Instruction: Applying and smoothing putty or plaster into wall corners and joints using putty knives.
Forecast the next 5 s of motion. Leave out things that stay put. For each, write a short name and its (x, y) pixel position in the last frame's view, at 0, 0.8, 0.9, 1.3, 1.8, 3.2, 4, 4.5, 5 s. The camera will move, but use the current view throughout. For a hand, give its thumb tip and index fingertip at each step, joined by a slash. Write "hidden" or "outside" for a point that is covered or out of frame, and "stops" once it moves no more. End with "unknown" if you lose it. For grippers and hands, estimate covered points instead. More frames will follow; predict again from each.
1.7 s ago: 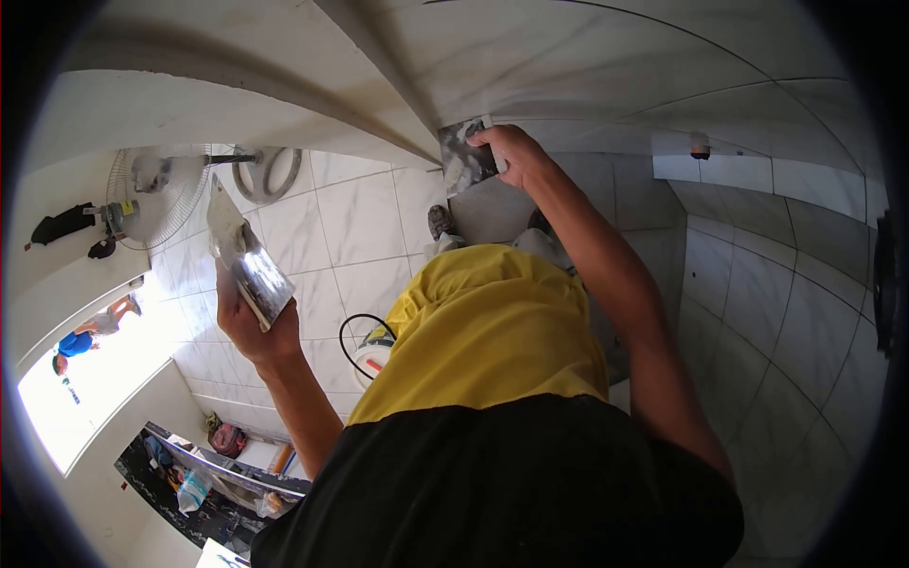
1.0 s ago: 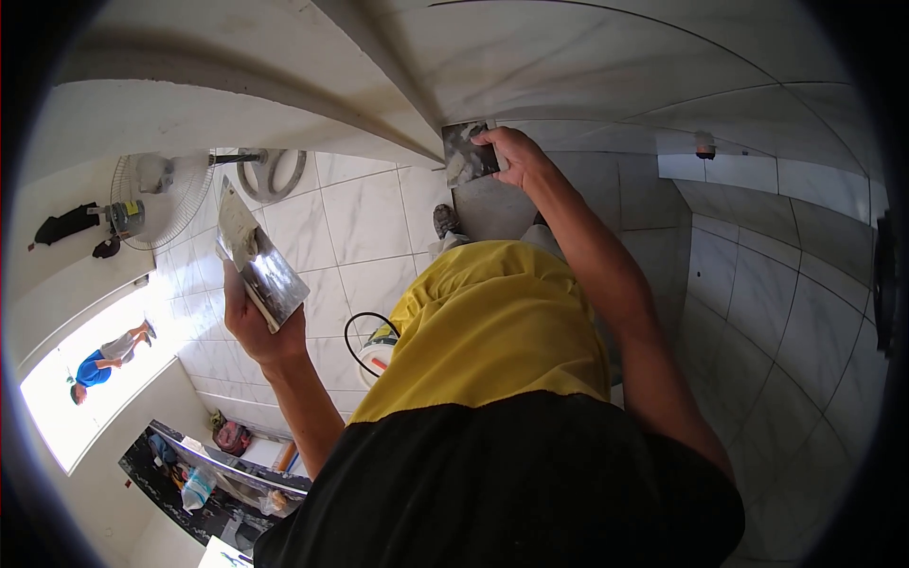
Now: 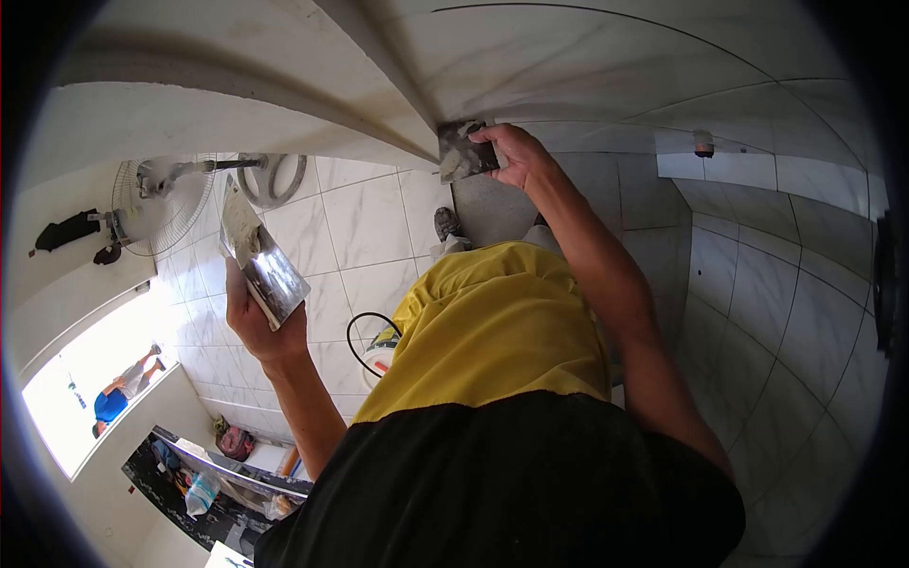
putty knife loaded with putty: (261, 256) (258, 248) (257, 247) (255, 248) (252, 252) (522, 253) (182, 268) (187, 251) (201, 253)
dark smeared putty knife: (469, 149) (472, 141) (472, 140) (474, 137) (479, 135) (650, 229) (488, 179) (478, 164) (478, 160)
left hand: (231, 267)/(247, 236) (231, 257)/(247, 228) (231, 255)/(245, 225) (227, 258)/(243, 233) (224, 262)/(239, 235) (473, 239)/(481, 202) (155, 264)/(148, 224) (178, 256)/(150, 203) (190, 252)/(171, 212)
right hand: (473, 136)/(470, 129) (475, 121)/(472, 116) (477, 119)/(473, 114) (480, 113)/(477, 105) (491, 98)/(482, 97) (669, 236)/(651, 221) (495, 157)/(486, 154) (484, 144)/(482, 146) (485, 139)/(481, 139)

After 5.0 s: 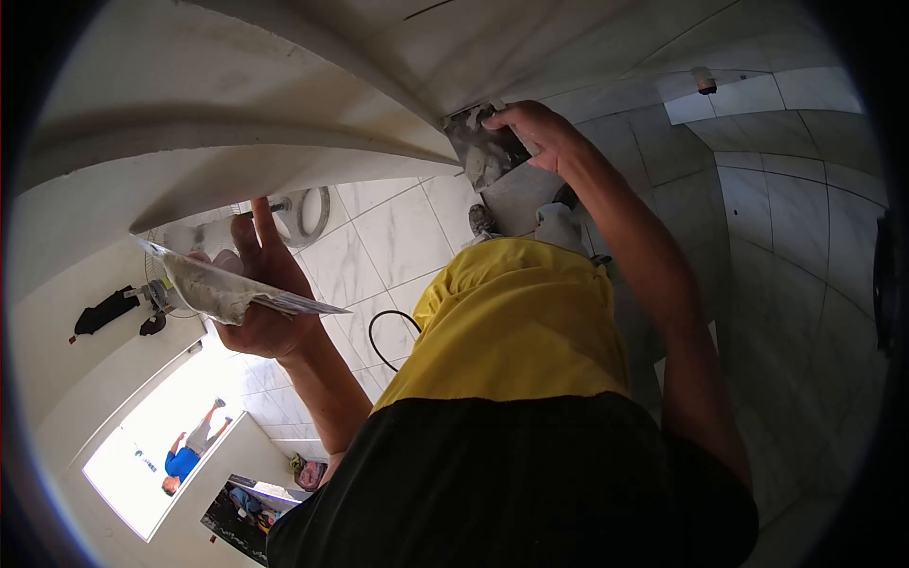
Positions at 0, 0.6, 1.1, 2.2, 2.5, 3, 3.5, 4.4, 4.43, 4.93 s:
putty knife loaded with putty: (230, 288) (243, 287) (263, 290) (248, 276) (259, 268) (268, 262) stops
dark smeared putty knife: (487, 145) (484, 138) (489, 137) (673, 223) (676, 175) (585, 205) (493, 146) (480, 140) stops
left hand: (219, 290)/(192, 256) (232, 293)/(201, 253) (250, 293)/(223, 252) (219, 284)/(209, 238) (207, 288)/(213, 227) (211, 288)/(225, 215) (211, 299)/(208, 233) stops
right hand: (488, 123)/(485, 124) (485, 108)/(478, 110) (494, 107)/(489, 102) (695, 215)/(678, 158) (684, 206)/(671, 202) (584, 196)/(577, 171) (514, 131)/(488, 125) (505, 129)/(479, 118) (505, 130)/(478, 118) (504, 131)/(478, 109)

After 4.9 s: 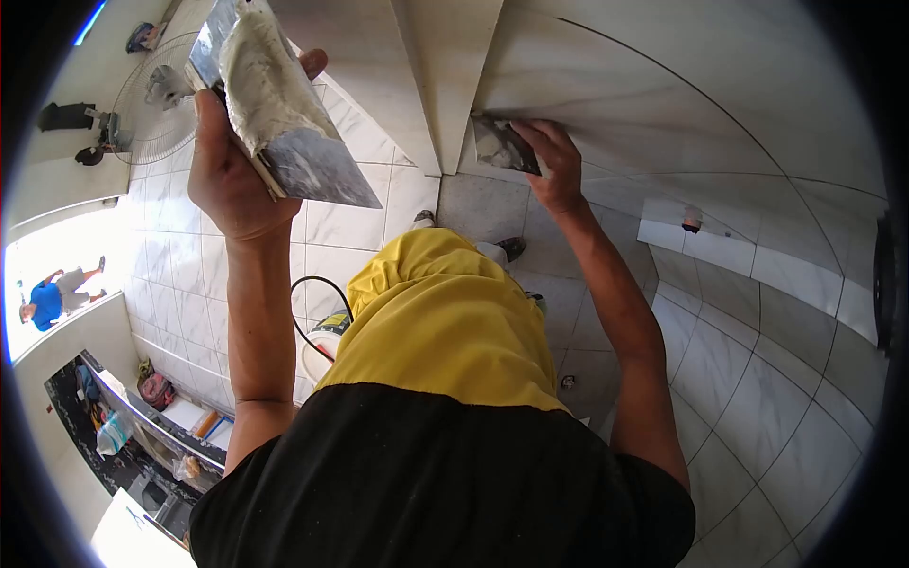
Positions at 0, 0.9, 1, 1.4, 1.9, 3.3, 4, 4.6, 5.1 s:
dark smeared putty knife: (506, 143) (529, 132) (532, 130) (563, 140) (500, 157) (535, 126) (530, 143) (534, 154) (527, 137)
right hand: (524, 154)/(519, 122) (543, 152)/(542, 104) (547, 150)/(547, 101) (567, 137)/(571, 98) (520, 171)/(512, 141) (556, 146)/(561, 97) (549, 164)/(550, 119) (547, 163)/(553, 125) (545, 153)/(553, 110)

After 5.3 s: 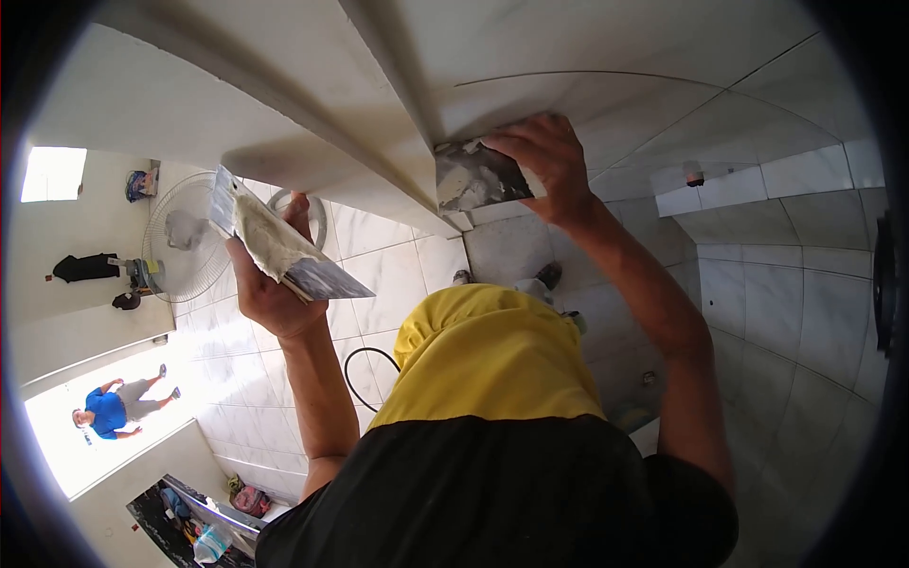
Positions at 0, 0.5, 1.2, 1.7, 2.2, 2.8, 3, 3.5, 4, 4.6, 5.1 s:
putty knife loaded with putty: (278, 246) (278, 242) (281, 242) (283, 233) (295, 246) (509, 265) (555, 261) (283, 331) (233, 255) (239, 235) (249, 234)
dark smeared putty knife: (484, 173) (481, 150) (487, 176) (476, 154) (552, 79) (622, 185) (630, 258) (660, 230) (621, 265) (575, 220) (507, 185)
left hand: (226, 252)/(251, 192) (226, 248)/(251, 190) (228, 247)/(252, 188) (229, 235)/(254, 182) (245, 251)/(273, 193) (461, 241)/(489, 220) (518, 236)/(552, 231) (264, 337)/(268, 299) (206, 249)/(212, 220) (220, 230)/(222, 194) (236, 224)/(236, 190)
right hand: (507, 180)/(496, 137) (510, 156)/(501, 109) (510, 181)/(497, 146) (510, 155)/(497, 114) (554, 104)/(550, 53) (622, 221)/(617, 221) (635, 263)/(633, 230) (669, 252)/(684, 192) (662, 291)/(644, 233) (568, 224)/(562, 229) (491, 189)/(491, 185)

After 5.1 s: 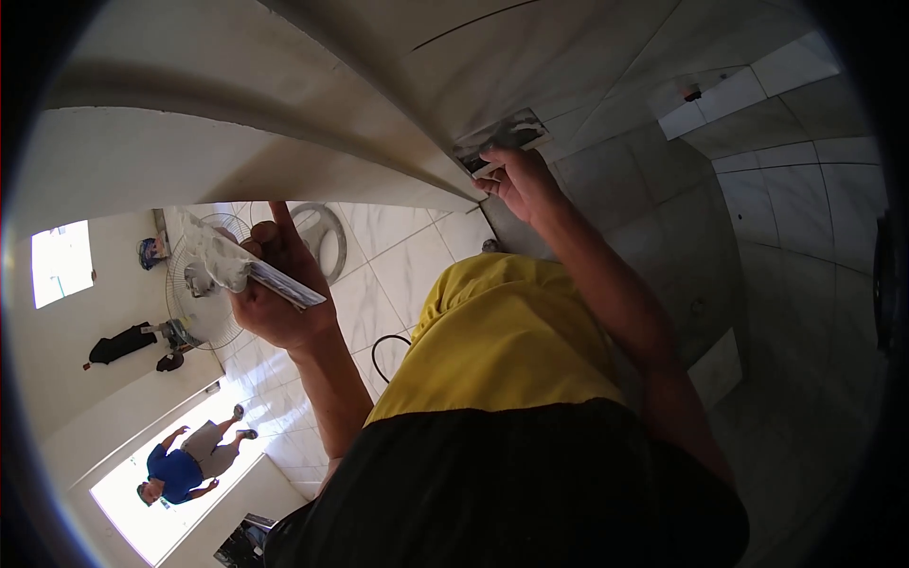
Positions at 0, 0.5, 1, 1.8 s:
putty knife loaded with putty: (249, 266) (247, 264) (245, 267) (260, 281)
left hand: (234, 260)/(223, 228) (234, 258)/(223, 227) (235, 262)/(230, 235) (248, 274)/(237, 246)
right hand: (486, 151)/(484, 147) (474, 145)/(474, 142) (473, 139)/(472, 141) (474, 130)/(471, 129)

